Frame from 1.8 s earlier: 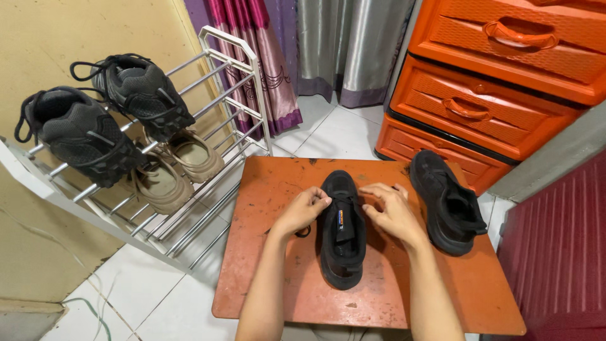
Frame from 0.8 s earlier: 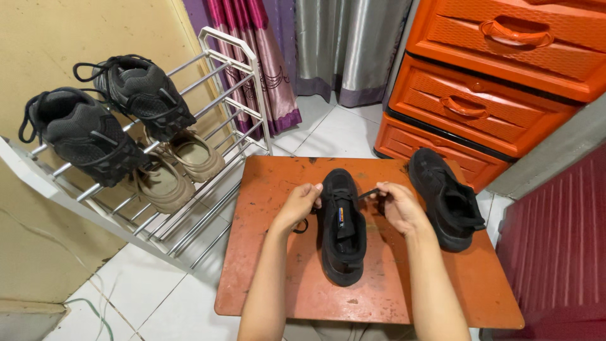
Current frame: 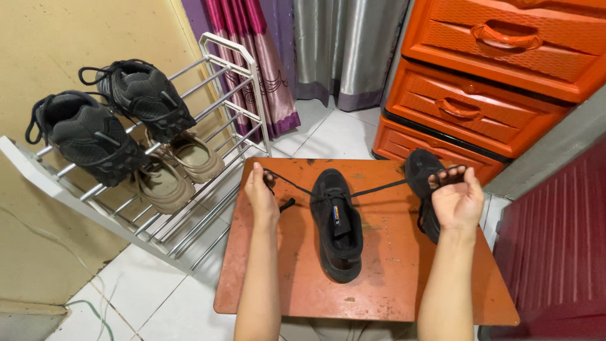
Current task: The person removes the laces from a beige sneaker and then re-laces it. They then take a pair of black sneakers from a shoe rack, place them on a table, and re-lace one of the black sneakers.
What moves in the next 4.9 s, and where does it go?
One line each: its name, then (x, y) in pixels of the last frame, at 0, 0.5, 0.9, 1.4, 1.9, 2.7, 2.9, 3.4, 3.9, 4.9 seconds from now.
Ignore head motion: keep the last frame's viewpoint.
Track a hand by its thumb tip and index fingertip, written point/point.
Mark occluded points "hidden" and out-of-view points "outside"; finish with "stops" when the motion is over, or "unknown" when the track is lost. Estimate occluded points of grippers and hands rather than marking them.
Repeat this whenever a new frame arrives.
black shoelace: (352, 195) (295, 198) (343, 181) (355, 184) (354, 195) (332, 197) (333, 196) (336, 197) (320, 191) (279, 207)
left hand: (254, 163)/(265, 173) (348, 194)/(353, 185) (309, 176)/(310, 178) (313, 175)/(304, 176) (329, 214)/(320, 203) (329, 202)/(332, 199) (330, 202)/(332, 198) (333, 199)/(335, 199) (292, 183)/(297, 182) (324, 196)/(321, 200)
right hand: (473, 168)/(463, 174) (352, 196)/(351, 201) (378, 188)/(376, 194) (441, 167)/(443, 176) (405, 173)/(409, 174) (343, 197)/(343, 196) (342, 197)/(343, 196) (342, 197)/(342, 196) (342, 201)/(347, 190) (345, 218)/(364, 211)

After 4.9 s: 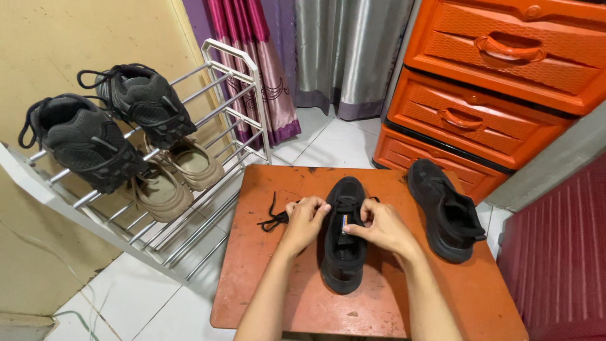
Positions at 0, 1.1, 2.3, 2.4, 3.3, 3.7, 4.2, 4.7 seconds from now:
black shoelace: (280, 217) (292, 207) (318, 204) (318, 204) (323, 203) (321, 200) (314, 188) (295, 209)
left hand: (327, 206)/(324, 210) (322, 215)/(332, 214) (341, 210)/(350, 200) (342, 210)/(353, 202) (338, 209)/(348, 201) (327, 203)/(339, 200) (267, 184)/(272, 182) (237, 187)/(243, 188)
right hand: (349, 230)/(369, 223) (366, 213)/(378, 217) (341, 212)/(342, 208) (341, 213)/(342, 210) (342, 218)/(343, 206) (346, 212)/(348, 210) (372, 195)/(372, 194) (365, 194)/(362, 192)

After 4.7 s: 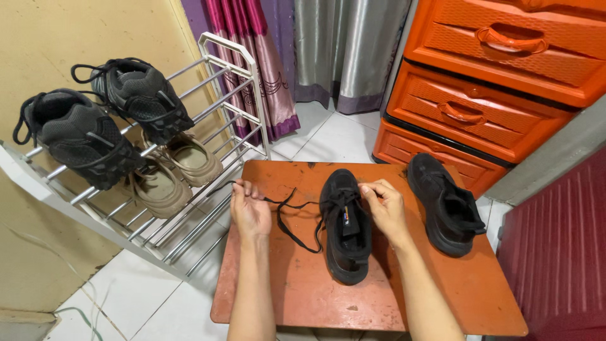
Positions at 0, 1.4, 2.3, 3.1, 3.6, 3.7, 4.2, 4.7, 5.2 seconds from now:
black sneaker with coloured tongue label: (346, 226) (349, 228) (352, 230) (351, 229) (328, 223) (329, 225) (333, 222) (333, 226) (340, 225)
black shoelace: (294, 205) (348, 196) (357, 199) (361, 201) (356, 195) (358, 199) (363, 212) (349, 215) (366, 220)
left hand: (235, 183)/(241, 183) (346, 200)/(346, 190) (355, 200)/(352, 200) (356, 216)/(335, 213) (313, 218)/(305, 218) (311, 218)/(302, 217) (316, 225)/(311, 218) (317, 237)/(310, 235) (323, 233)/(317, 229)
right hand: (364, 189)/(361, 187) (364, 203)/(359, 203) (364, 204)/(359, 204) (374, 193)/(371, 197) (436, 177)/(426, 177) (475, 179)/(472, 184) (480, 196)/(477, 200) (359, 221)/(360, 218) (411, 225)/(411, 222)

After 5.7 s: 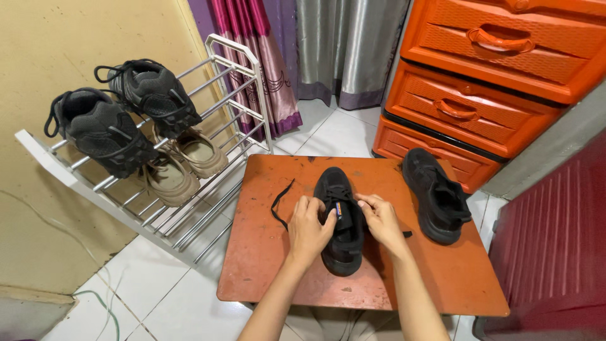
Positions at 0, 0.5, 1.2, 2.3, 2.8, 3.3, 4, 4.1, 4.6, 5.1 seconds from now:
black shoelace: (341, 197) (338, 197) (361, 200) (383, 168) (380, 163) (379, 180) (326, 203) stops
left hand: (331, 210)/(320, 209) (319, 198)/(319, 209) (323, 190)/(318, 187) (373, 173)/(371, 175) (337, 177)/(338, 183) (335, 171)/(329, 172) (321, 209)/(324, 206) (321, 208)/(324, 205) (322, 208)/(323, 203) (316, 199)/(319, 202)
right hand: (360, 202)/(356, 195) (357, 200)/(355, 205) (384, 186)/(381, 182) (400, 152)/(392, 154) (472, 134)/(461, 133) (490, 130)/(488, 121) (336, 205)/(337, 202) (335, 205)/(336, 202) (334, 207)/(334, 203) (329, 209)/(331, 200)

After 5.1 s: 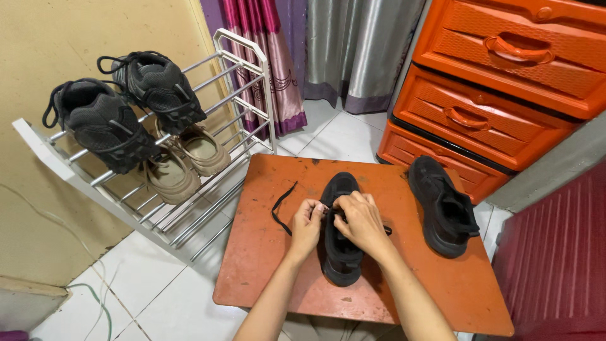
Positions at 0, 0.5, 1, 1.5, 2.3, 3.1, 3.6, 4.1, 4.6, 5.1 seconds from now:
black shoelace: (329, 210) (321, 206) (329, 207) (308, 205) (338, 202) (336, 200) (325, 201) (335, 202) (329, 203) (321, 202)
left hand: (321, 205)/(323, 208) (306, 198)/(312, 202) (326, 204)/(328, 207) (255, 200)/(264, 199) (329, 212)/(328, 208) (316, 205)/(320, 209) (292, 197)/(300, 202) (322, 207)/(319, 211) (317, 205)/(320, 210) (295, 197)/(304, 198)
right hand: (335, 216)/(338, 207) (342, 212)/(345, 205) (338, 212)/(341, 207) (345, 210)/(344, 203) (359, 197)/(353, 193) (362, 194)/(357, 187) (360, 195)/(356, 186) (361, 195)/(370, 192) (349, 219)/(368, 212) (356, 206)/(355, 204)

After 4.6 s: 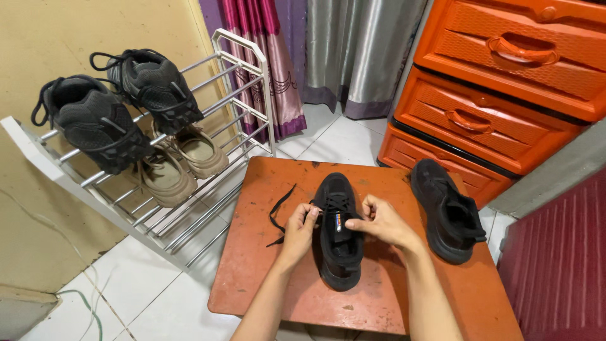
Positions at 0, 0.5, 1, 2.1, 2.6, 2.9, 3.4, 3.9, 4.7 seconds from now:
black sneaker with coloured tongue label: (338, 232) (337, 229) (336, 224) (339, 218) (341, 221) stops
black shoelace: (328, 207) (320, 206) (330, 199) (343, 190) (340, 196) (340, 195) (338, 197) stops
left hand: (316, 209)/(319, 214) (293, 201)/(302, 202) (312, 206)/(311, 206) (328, 192)/(326, 195) (330, 201)/(331, 205) (327, 199)/(326, 202) (322, 197)/(325, 204) (326, 199)/(325, 208) (322, 203)/(326, 204)
right hand: (348, 224)/(367, 217) (355, 211)/(354, 208) (355, 208)/(350, 195) (363, 190)/(360, 193) (358, 193)/(355, 189) (358, 195)/(354, 187) (355, 197)/(354, 188) (347, 215)/(351, 202) (357, 209)/(353, 198)

